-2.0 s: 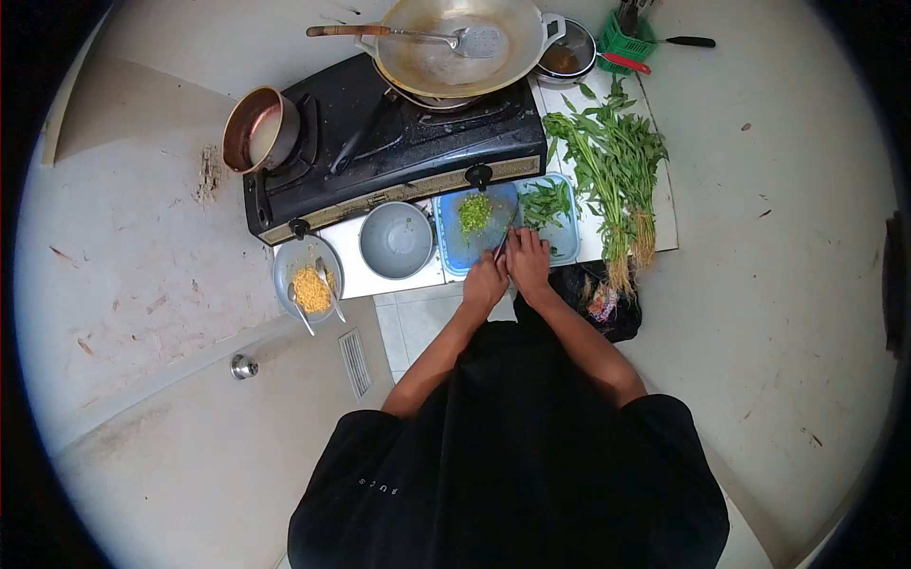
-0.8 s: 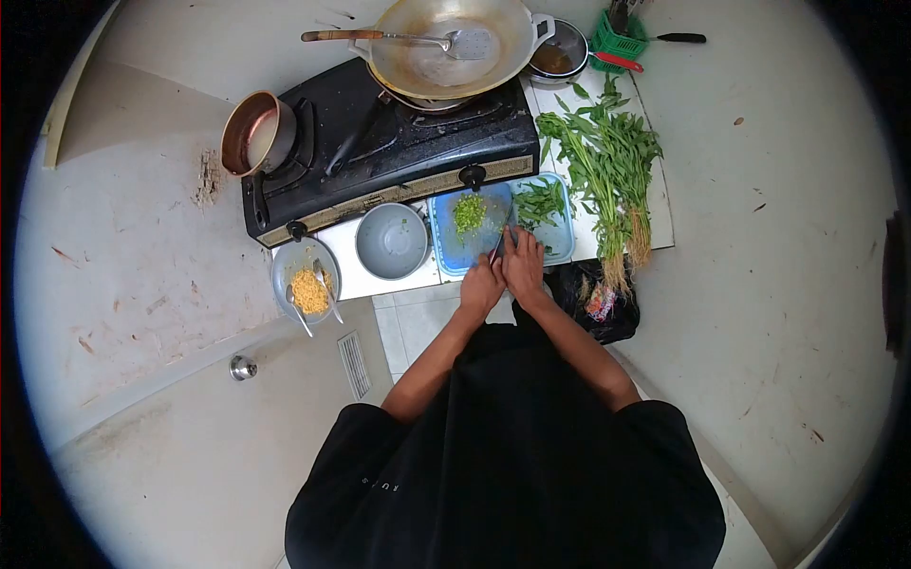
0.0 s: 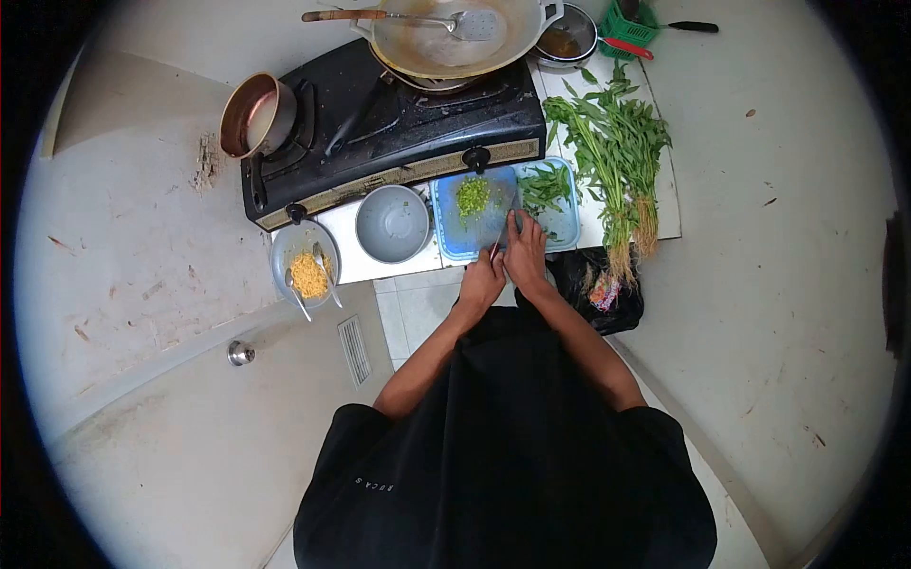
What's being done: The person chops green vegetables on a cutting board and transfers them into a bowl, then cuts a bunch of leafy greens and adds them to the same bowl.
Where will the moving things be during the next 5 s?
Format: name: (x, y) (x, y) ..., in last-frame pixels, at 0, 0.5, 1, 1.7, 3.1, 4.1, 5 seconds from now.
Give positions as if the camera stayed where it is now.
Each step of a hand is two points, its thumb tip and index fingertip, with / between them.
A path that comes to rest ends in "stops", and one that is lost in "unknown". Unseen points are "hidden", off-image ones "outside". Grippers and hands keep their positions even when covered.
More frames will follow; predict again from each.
red-handled kitchen knife: (503, 232) (503, 232) (494, 228) (501, 235) (496, 239) (458, 211) (450, 215)
left hand: (500, 252)/(489, 253) (500, 250)/(489, 253) (489, 253)/(478, 255) (497, 256)/(488, 259) (492, 263)/(480, 267) (455, 236)/(442, 238) (451, 245)/(441, 247)
right hand: (510, 240)/(513, 208) (508, 242)/(514, 211) (504, 233)/(512, 211) (506, 234)/(512, 213) (514, 224)/(512, 219) (469, 202)/(478, 172) (481, 198)/(487, 171)

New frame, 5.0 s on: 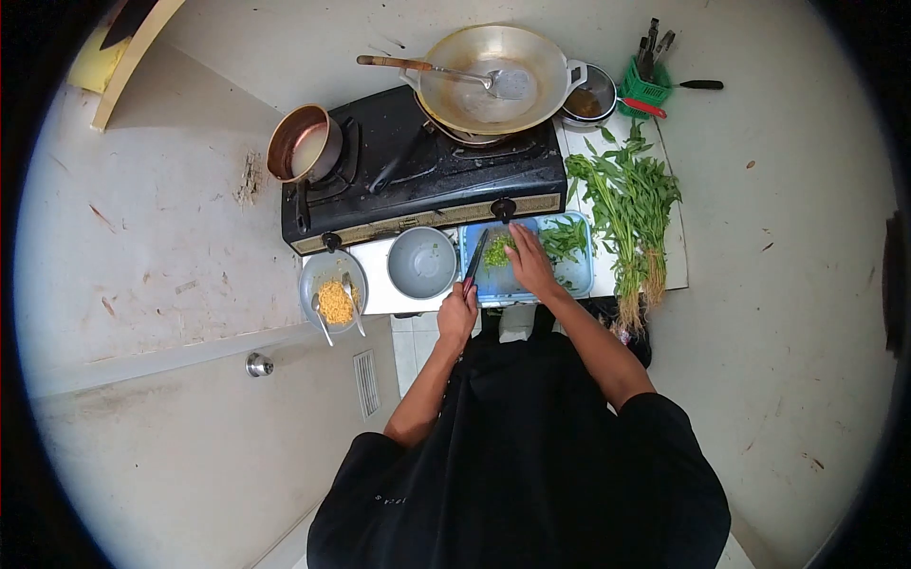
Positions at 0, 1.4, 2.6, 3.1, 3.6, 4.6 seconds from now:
red-handled kitchen knife: (475, 259) (476, 269) (480, 278) (469, 288) (468, 272) (503, 288)
pile of chopped green stems: (498, 252) (497, 260) (523, 246) (470, 241) (419, 262) (424, 259)
left hand: (475, 286)/(465, 288) (476, 290)/(469, 294) (481, 298)/(476, 302) (469, 302)/(463, 306) (464, 302)/(461, 301) (494, 304)/(488, 302)
right hand: (505, 246)/(512, 221) (495, 253)/(498, 230) (520, 237)/(517, 222) (473, 233)/(465, 221) (415, 250)/(418, 249) (519, 239)/(517, 231)

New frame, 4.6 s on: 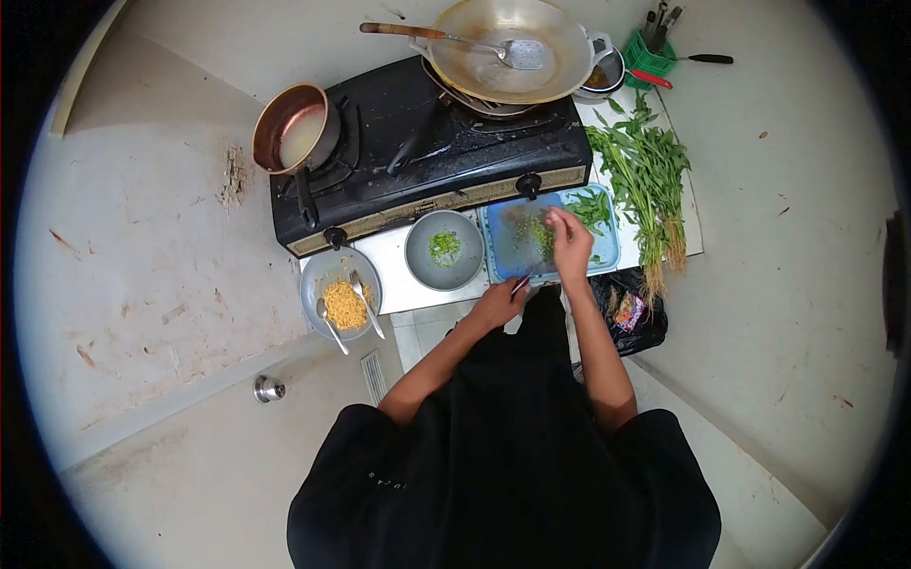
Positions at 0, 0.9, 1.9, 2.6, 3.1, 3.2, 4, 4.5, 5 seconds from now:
red-handled kitchen knife: (534, 269) (510, 255) (500, 249) (500, 257) (502, 256) (503, 255) (502, 246) (504, 247) (515, 263)
left hand: (527, 287)/(518, 285) (509, 272)/(497, 272) (500, 271)/(487, 272) (503, 275)/(492, 278) (505, 271)/(494, 274) (503, 272)/(493, 274) (495, 282)/(490, 280) (502, 284)/(497, 279) (513, 277)/(504, 276)
right hand: (553, 215)/(549, 207) (524, 222)/(530, 205) (525, 232)/(535, 211) (519, 244)/(510, 224) (531, 228)/(521, 213) (530, 222)/(526, 212) (432, 243)/(423, 235) (441, 247)/(435, 238) (528, 221)/(525, 213)

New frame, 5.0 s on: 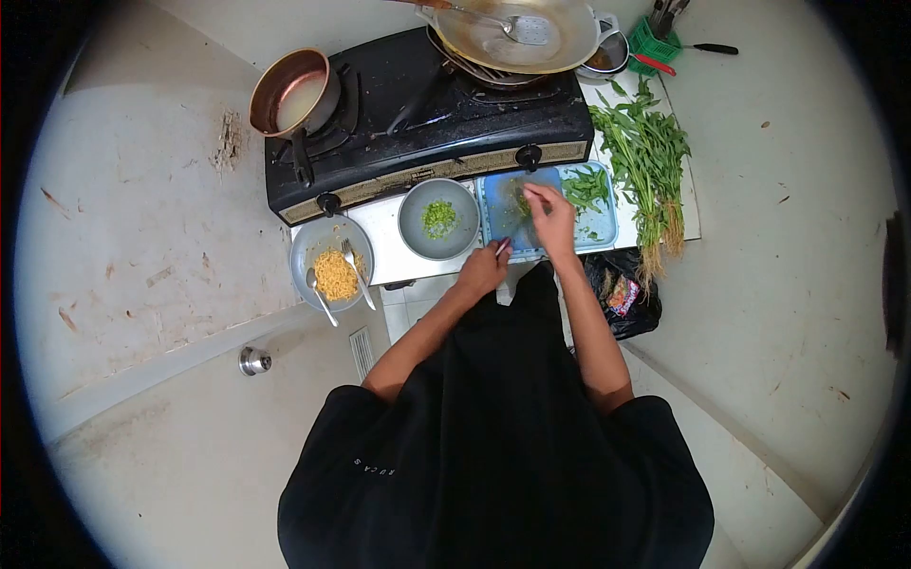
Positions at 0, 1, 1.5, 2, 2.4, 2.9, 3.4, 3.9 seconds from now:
red-handled kitchen knife: (512, 235) (504, 217) (508, 221) (501, 232) (505, 221) (504, 227) (493, 226) (492, 220)
left hand: (510, 249)/(500, 248) (503, 243)/(491, 246) (502, 246)/(491, 244) (494, 260)/(481, 258) (501, 246)/(489, 249) (505, 251)/(497, 254) (496, 244)/(492, 247) (494, 244)/(488, 246)
right hand: (527, 190)/(525, 182) (516, 199)/(518, 181) (518, 206)/(514, 195) (526, 193)/(526, 184) (527, 202)/(530, 182) (519, 202)/(524, 180) (505, 221)/(499, 200) (525, 225)/(505, 204)

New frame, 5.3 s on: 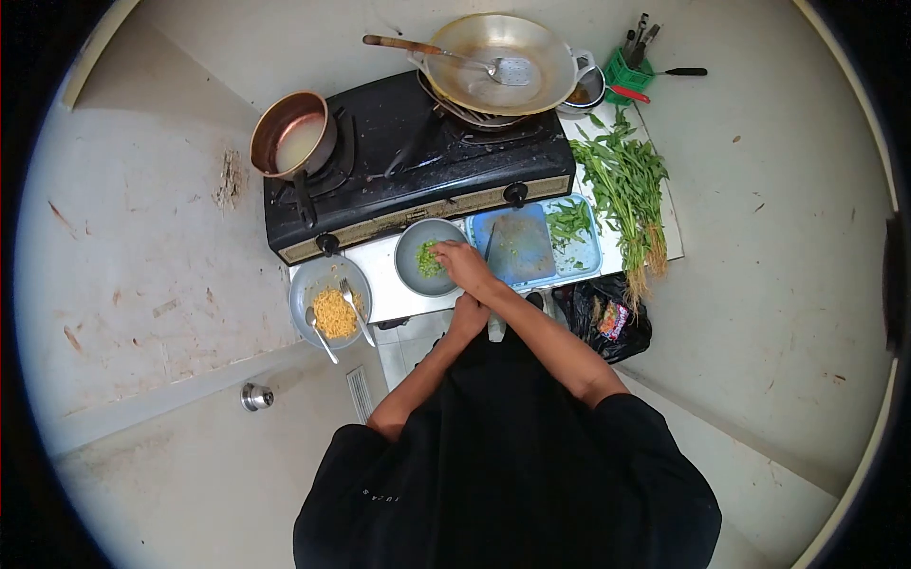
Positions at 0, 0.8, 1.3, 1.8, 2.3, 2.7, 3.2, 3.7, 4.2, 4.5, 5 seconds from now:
red-handled kitchen knife: (488, 250) (500, 251) (566, 244) (611, 251) (614, 252) (609, 252) (608, 257) (605, 252) (596, 252) stops
small sprig of green leaves: hidden hidden hidden hidden hidden hidden (571, 220) (540, 231) (536, 238) (534, 242) (530, 250)
green leaf piece: hidden hidden hidden hidden hidden hidden hidden hidden hidden (560, 222) (530, 222)
left hand: (488, 294)/(485, 286) (497, 274)/(490, 281) (556, 274)/(559, 261) (565, 221)/(562, 209) (565, 208)/(565, 207) (574, 222)/(567, 216) (570, 212)/(567, 210) (531, 223)/(529, 225) (557, 231)/(552, 221) (557, 227)/(552, 228) (522, 223)/(522, 221)
right hand: (439, 253)/(434, 247) (537, 230)/(537, 227) (559, 262)/(556, 259) (602, 265)/(598, 260) (603, 268)/(601, 264) (600, 267)/(596, 263) (600, 272)/(596, 269) (596, 269)/(593, 266) (590, 267)/(585, 264) stops

